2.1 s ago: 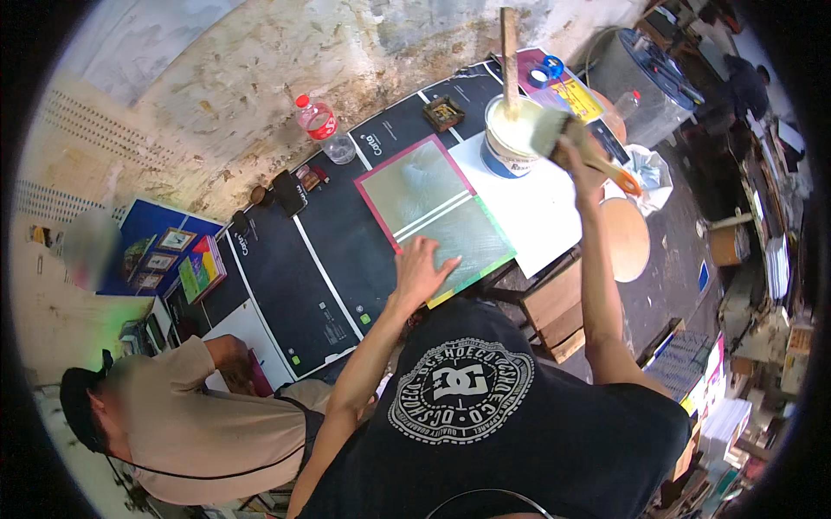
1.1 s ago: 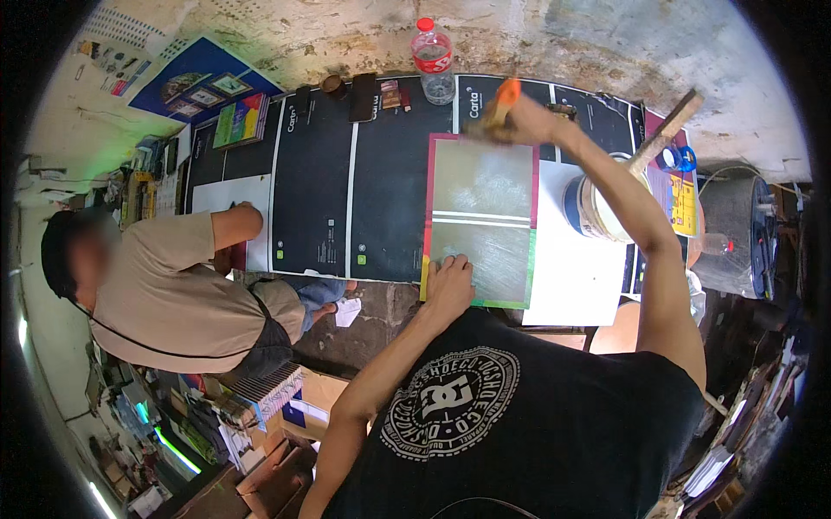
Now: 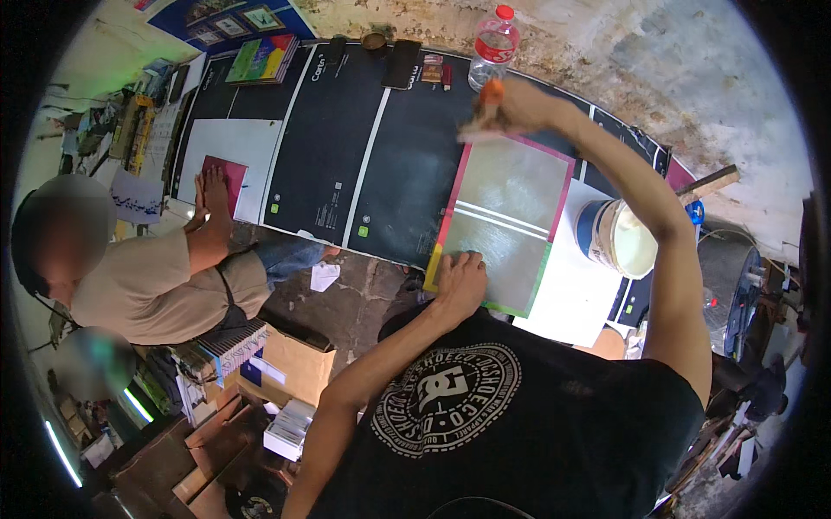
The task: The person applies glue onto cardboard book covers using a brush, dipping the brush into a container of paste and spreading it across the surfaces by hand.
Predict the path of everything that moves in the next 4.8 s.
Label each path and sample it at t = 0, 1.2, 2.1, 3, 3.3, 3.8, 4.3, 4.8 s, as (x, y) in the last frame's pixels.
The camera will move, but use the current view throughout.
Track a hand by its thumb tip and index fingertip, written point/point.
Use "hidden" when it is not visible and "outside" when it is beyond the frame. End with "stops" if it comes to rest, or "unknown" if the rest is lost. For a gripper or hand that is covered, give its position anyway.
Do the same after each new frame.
wide glue brush with orange-tipped handle: (484, 114) (602, 178) (465, 179) (438, 204) (412, 218) (455, 241) (484, 237) (448, 249)
left hand: (477, 285)/(477, 271) (472, 286)/(474, 265) (572, 197)/(546, 183) (574, 202)/(550, 185) (570, 198)/(561, 183) (571, 202)/(556, 181) (564, 198)/(559, 180) unknown
right hand: (487, 126)/(484, 111) (580, 186)/(589, 182) (456, 193)/(466, 171) (440, 205)/(446, 189) (420, 234)/(425, 210) (453, 244)/(460, 223) (466, 257)/(470, 236) (439, 259)/(440, 241)

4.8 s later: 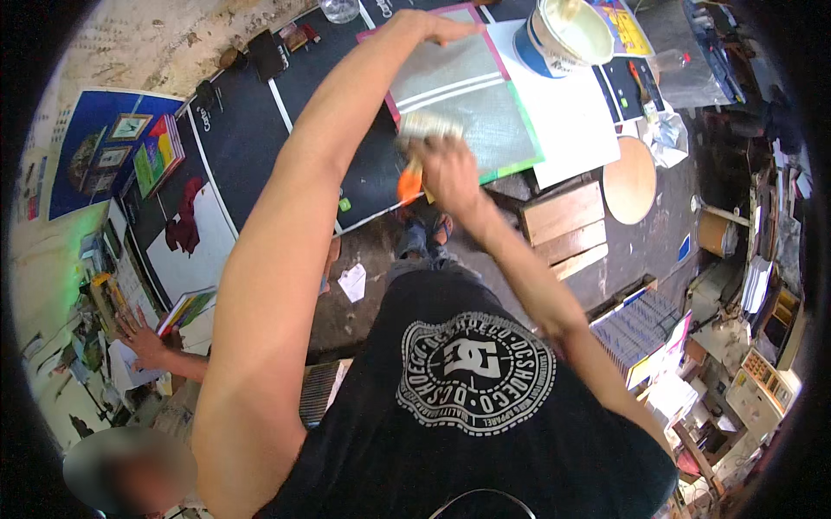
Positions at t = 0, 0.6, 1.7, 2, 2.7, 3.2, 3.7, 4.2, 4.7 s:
wide glue brush with orange-tipped handle: (422, 149) (435, 228) (500, 145) (529, 206) (523, 146) (566, 98) (536, 48) (491, 57) (495, 63)
right hand: (422, 166)/(409, 149) (449, 223)/(432, 200) (496, 148)/(477, 141) (533, 192)/(516, 190) (498, 145)/(509, 143) (542, 82)/(547, 93) (508, 45)/(518, 53) (482, 72)/(471, 66) (497, 75)/(501, 63)

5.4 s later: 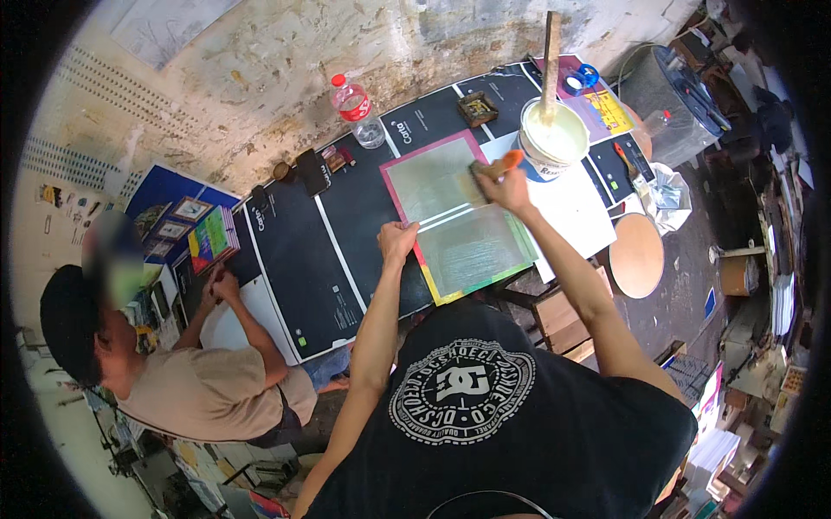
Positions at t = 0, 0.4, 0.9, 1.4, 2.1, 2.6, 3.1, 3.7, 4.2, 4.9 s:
wide glue brush with orange-tipped handle: (493, 171) (471, 201) (636, 235) (630, 163) (558, 135) (552, 131) (563, 122) (515, 106) (522, 147) (511, 218)
cardboard book cover with pink, green and yellow edges: (457, 214) (455, 215) (391, 241) (342, 281) (250, 315) stops
left hand: (416, 225)/(409, 232) (413, 224)/(407, 230) (354, 257)/(356, 259) (310, 293)/(310, 300) (362, 317)/(360, 313) (372, 335)/(369, 330) (374, 341)/(372, 338) (438, 281)/(416, 253) (461, 296)/(437, 241) (460, 297)/(430, 241)
right hand: (479, 173)/(489, 175) (467, 199)/(479, 199) (640, 227)/(638, 228) (637, 160)/(633, 160) (562, 128)/(568, 128) (551, 125)/(554, 123) (553, 102)/(561, 109) (508, 117)/(504, 96) (514, 141)/(524, 143) (507, 219)/(513, 216)

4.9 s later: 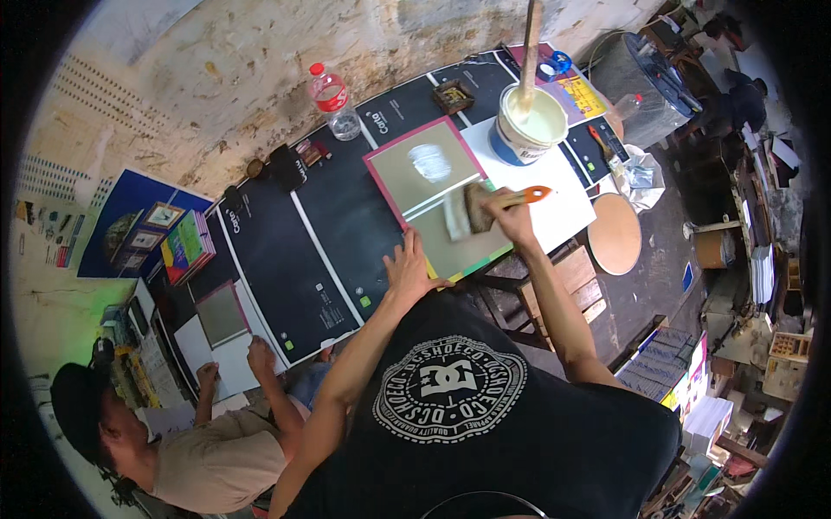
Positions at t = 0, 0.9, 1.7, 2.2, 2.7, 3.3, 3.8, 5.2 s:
wide glue brush with orange-tipped handle: (496, 202) (568, 160) (497, 187) (551, 208) (521, 183) (457, 165) (534, 142) (505, 170)
left hand: (450, 285)/(416, 231) (449, 287)/(414, 231) (448, 287)/(413, 231) (451, 285)/(413, 230) (449, 285)/(411, 229) (446, 288)/(410, 232) (384, 236)/(366, 227) (343, 179)/(307, 182)
right hand: (492, 204)/(497, 200) (566, 161)/(561, 147) (485, 193)/(488, 180) (527, 204)/(533, 217) (503, 181)/(510, 190) (445, 163)/(453, 163) (526, 128)/(526, 125) (499, 159)/(507, 157)

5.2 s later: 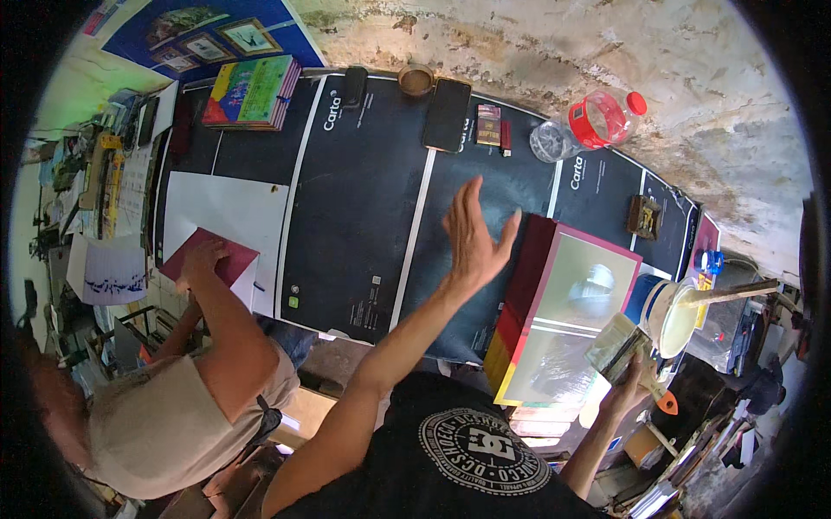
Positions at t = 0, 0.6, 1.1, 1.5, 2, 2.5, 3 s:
wide glue brush with orange-tipped handle: (632, 362) (626, 349) (662, 331) (645, 338) (630, 371) (665, 344) (666, 264)
left hand: (516, 218)/(476, 177) (458, 288)/(432, 255) (417, 328)/(385, 309) (408, 352)/(384, 336) (413, 339)/(394, 314) (506, 385)/(498, 364) (508, 382)/(500, 360)
right hand: (640, 355)/(642, 350) (634, 344)/(634, 334) (671, 331)/(667, 308) (657, 348)/(658, 328) (648, 381)/(649, 365) (670, 335)/(671, 328) (654, 267)/(659, 257)

